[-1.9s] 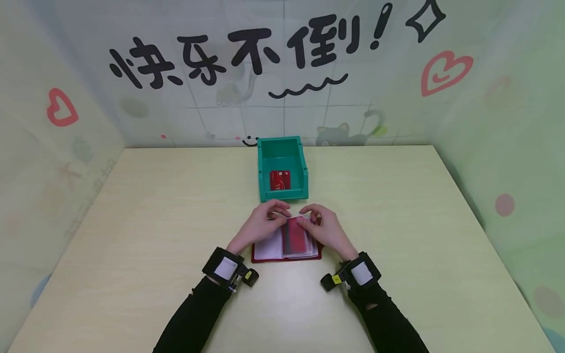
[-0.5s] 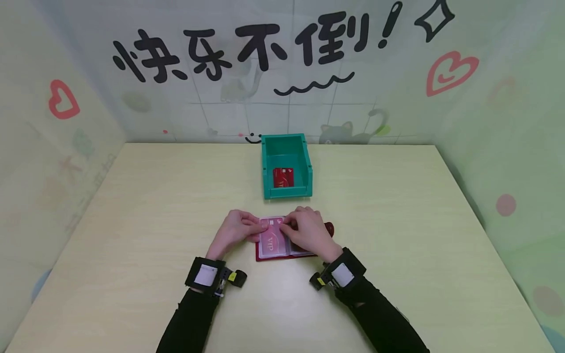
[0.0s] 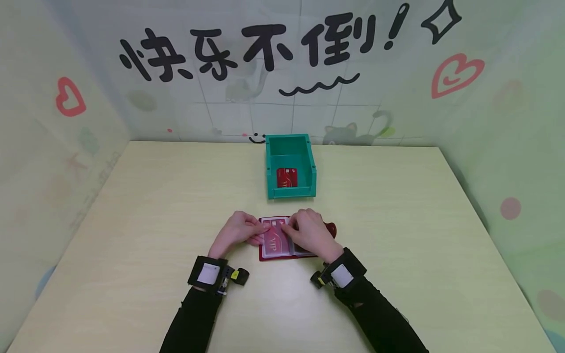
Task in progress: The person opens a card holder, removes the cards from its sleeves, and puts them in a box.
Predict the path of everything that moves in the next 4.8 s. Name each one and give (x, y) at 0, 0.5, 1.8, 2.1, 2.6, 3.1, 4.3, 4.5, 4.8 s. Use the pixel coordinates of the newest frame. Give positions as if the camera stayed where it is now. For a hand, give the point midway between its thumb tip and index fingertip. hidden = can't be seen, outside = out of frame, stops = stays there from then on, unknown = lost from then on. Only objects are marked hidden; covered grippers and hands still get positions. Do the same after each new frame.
red VIP card: (275, 237) (276, 237) (280, 237) (282, 237) (282, 236) (286, 236) (304, 215) (304, 202) (299, 181)
right hand: (282, 229) (280, 230) (287, 228) (288, 227) (287, 228) (289, 228) (304, 207) (303, 194) (298, 168)

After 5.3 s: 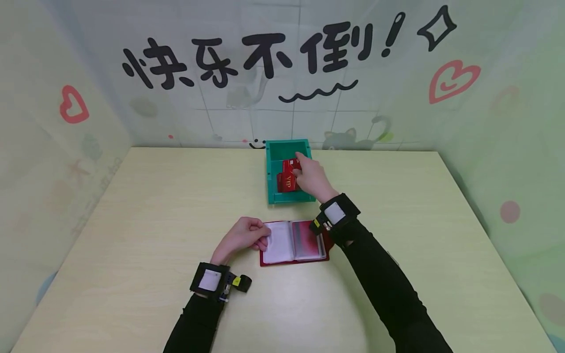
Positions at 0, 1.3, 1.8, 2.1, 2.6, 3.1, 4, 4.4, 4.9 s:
right hand: (291, 163) (284, 179) (282, 177) (281, 193) (300, 224) (301, 225) (306, 223) (307, 222) (308, 215)

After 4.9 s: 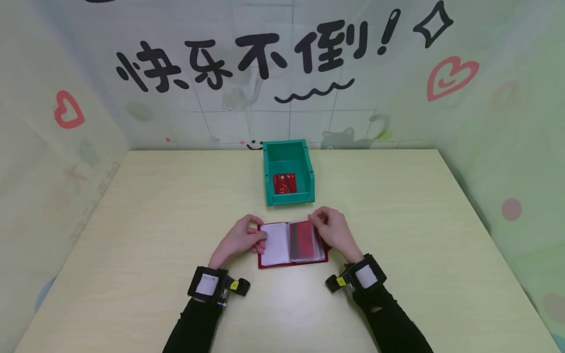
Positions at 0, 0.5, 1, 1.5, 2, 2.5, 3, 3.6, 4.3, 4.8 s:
red VIP card: (304, 240) (291, 242) (274, 242) (276, 243) (279, 243) (280, 242) (282, 242) (287, 241) (301, 220) (296, 185)
left hand: (263, 227) (268, 228) (267, 237) stops
right hand: (305, 216) (287, 223) (282, 234) (284, 237) (286, 236) (287, 234) (287, 236) (290, 236) (304, 216) (295, 184)

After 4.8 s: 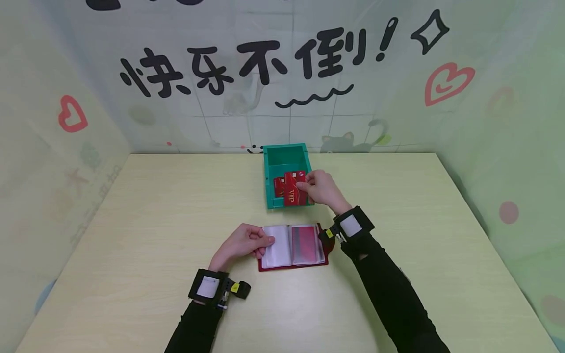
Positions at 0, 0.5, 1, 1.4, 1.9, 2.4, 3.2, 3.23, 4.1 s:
red VIP card: (296, 188) (289, 180) (284, 185) stops
red VIP card: (305, 243) (305, 243) (305, 243) (305, 243) (305, 243) (305, 243) (305, 244) (305, 244) (277, 246)
right hand: (296, 187) (287, 177) (284, 180) (282, 181) (281, 187) (299, 231) (300, 232) (300, 232) (281, 240)

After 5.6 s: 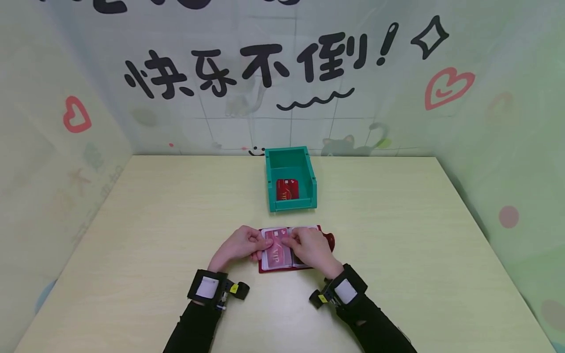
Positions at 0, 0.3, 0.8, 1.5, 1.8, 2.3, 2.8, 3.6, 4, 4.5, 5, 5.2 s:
red VIP card: (276, 248) (277, 248) (279, 248) (285, 247) (287, 247) (298, 243) (302, 220) (291, 185) (287, 187) stops
right hand: (284, 242) (284, 240) (285, 240) (289, 240) (289, 242) (299, 238) (300, 209) (288, 174) (285, 176) (284, 183) stops

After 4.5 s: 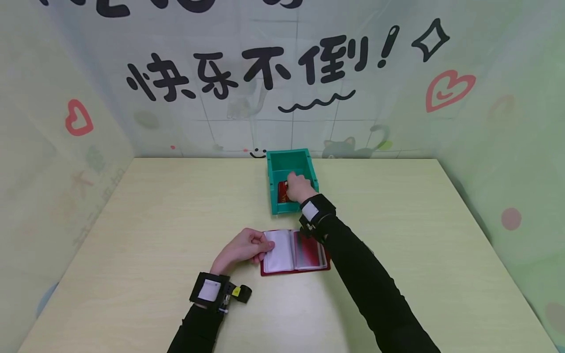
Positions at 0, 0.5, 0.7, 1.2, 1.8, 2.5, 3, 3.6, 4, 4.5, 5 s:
red VIP card: (309, 248) (309, 248) (309, 248) (309, 248) (309, 248) (308, 247) (307, 246) (307, 246) (293, 246) (280, 249) (280, 249)
right hand: (285, 185) (286, 187) (286, 183) (296, 229) (302, 235) (305, 234) (302, 232) (304, 231) (291, 238) (286, 242) (283, 244)

